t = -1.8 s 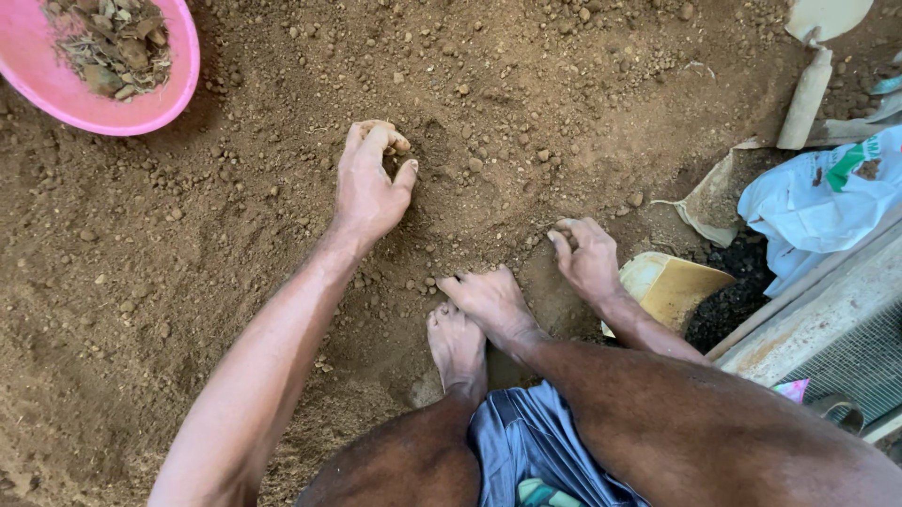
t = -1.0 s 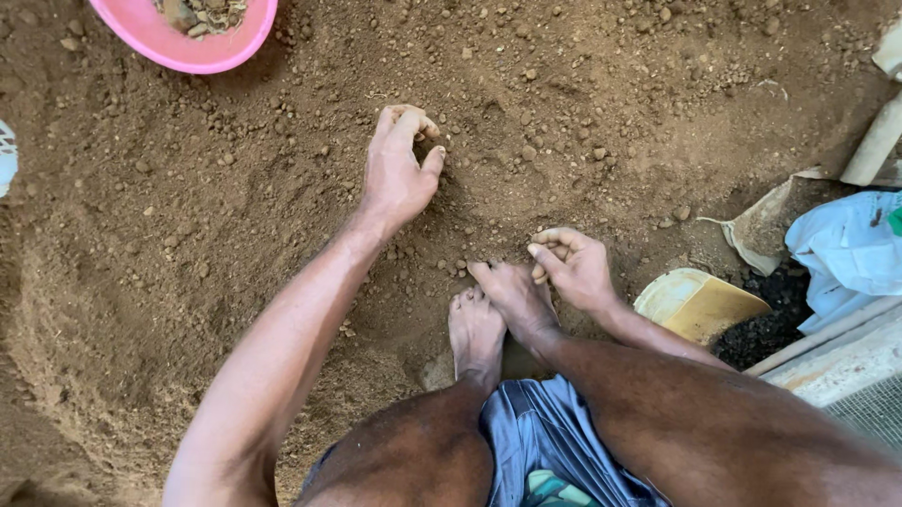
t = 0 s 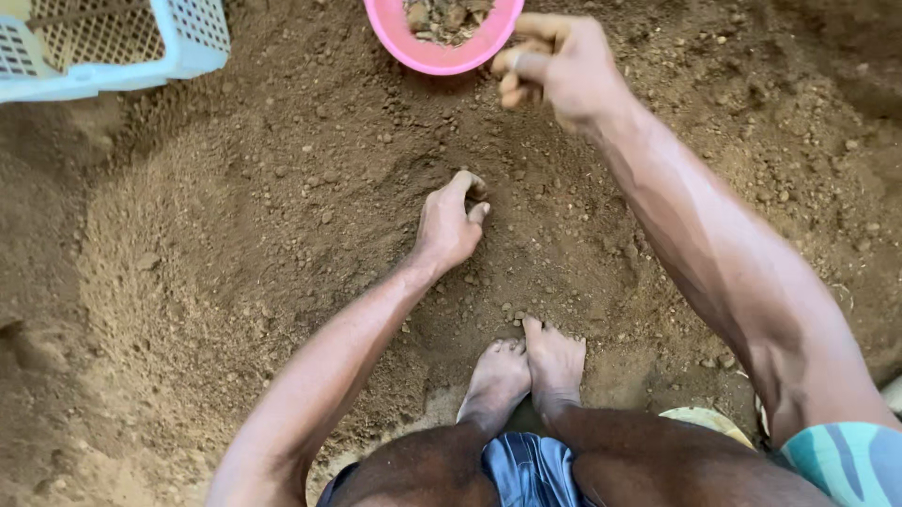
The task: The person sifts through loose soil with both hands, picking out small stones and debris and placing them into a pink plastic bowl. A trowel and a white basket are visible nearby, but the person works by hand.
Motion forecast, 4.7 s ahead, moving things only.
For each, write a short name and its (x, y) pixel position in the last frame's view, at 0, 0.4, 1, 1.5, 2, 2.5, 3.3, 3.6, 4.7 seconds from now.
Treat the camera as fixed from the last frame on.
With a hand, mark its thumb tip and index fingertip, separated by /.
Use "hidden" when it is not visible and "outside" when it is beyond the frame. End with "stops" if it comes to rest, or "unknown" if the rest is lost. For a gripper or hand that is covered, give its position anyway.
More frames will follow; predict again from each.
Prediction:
left hand: (485, 207)/(481, 190) (479, 196)/(482, 184) (491, 202)/(490, 196) (490, 206)/(489, 201) (491, 209)/(490, 203) (490, 214)/(486, 210) (491, 217)/(486, 212) (491, 238)/(487, 233) (488, 216)/(484, 210)
right hand: (515, 55)/(505, 30) (583, 239)/(585, 237) (580, 255)/(577, 252) (582, 265)/(586, 258) (555, 238)/(550, 230) (557, 235)/(557, 234) (577, 278)/(574, 276) (525, 170)/(524, 172) (503, 137)/(504, 135)

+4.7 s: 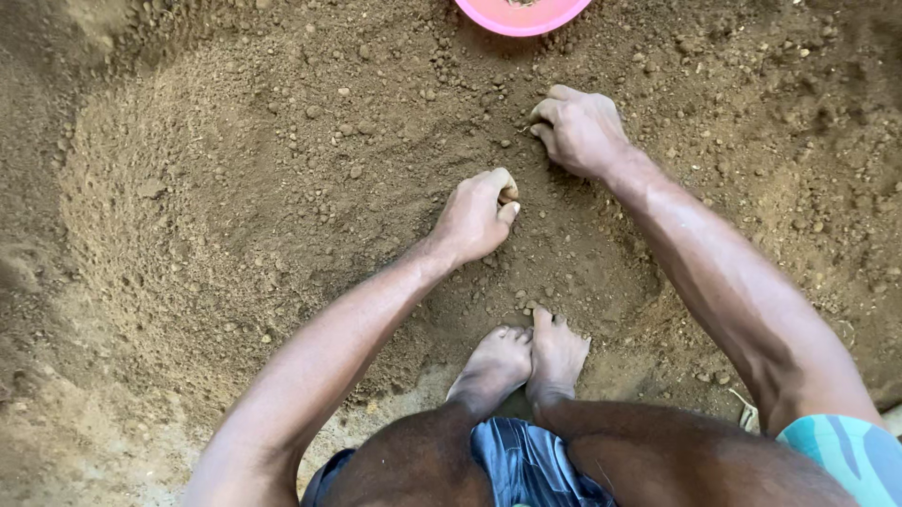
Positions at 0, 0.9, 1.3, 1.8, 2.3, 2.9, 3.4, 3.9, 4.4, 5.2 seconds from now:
handful of loose soil: hidden hidden (581, 315) (717, 204) (604, 187) hidden hidden hidden hidden hidden
left hand: (512, 208)/(510, 200) (529, 234)/(488, 201) (598, 305)/(539, 250) (701, 187)/(698, 169) (612, 207)/(616, 199) (648, 206)/(666, 197) (672, 290)/(709, 254) (594, 175)/(607, 162) (560, 171)/(566, 162) (548, 219)/(569, 220)
right hand: (536, 125)/(537, 123) (685, 295)/(679, 284) (591, 330)/(626, 299) (731, 270)/(730, 231) (755, 273)/(745, 273) (750, 244)/(751, 232) (759, 306)/(742, 286) (675, 263)/(676, 266) (646, 180)/(648, 178) (596, 223)/(604, 222)

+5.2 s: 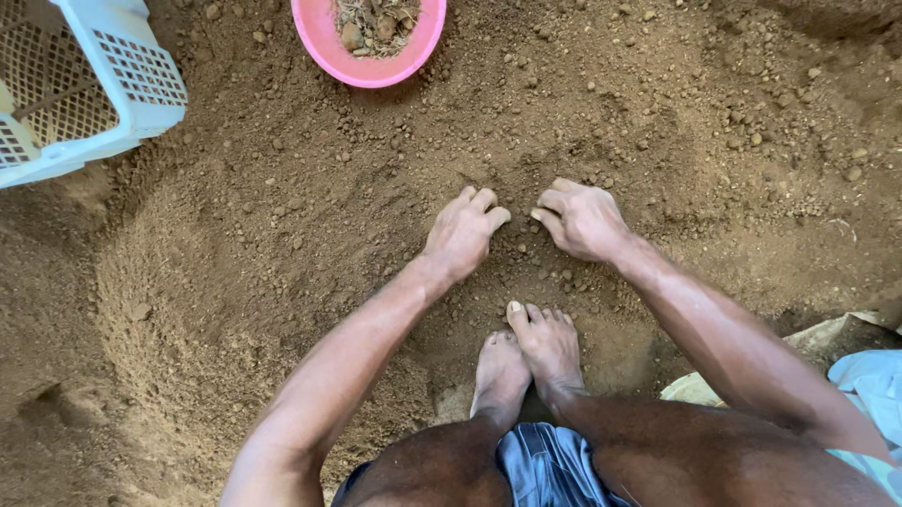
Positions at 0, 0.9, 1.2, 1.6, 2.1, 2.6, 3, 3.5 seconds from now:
left hand: (487, 222)/(507, 217) (450, 198)/(448, 178) (445, 202)/(443, 186) (412, 189)/(409, 176) (398, 190)/(405, 171) (412, 186)/(409, 175) (407, 196)/(405, 188) (398, 193)/(395, 184)
right hand: (533, 212)/(544, 208) (503, 181)/(499, 165) (496, 161)/(500, 153) (479, 129)/(486, 129) (475, 167)/(473, 180) (454, 258)/(453, 251) (451, 292)/(447, 273) (455, 284)/(450, 276)

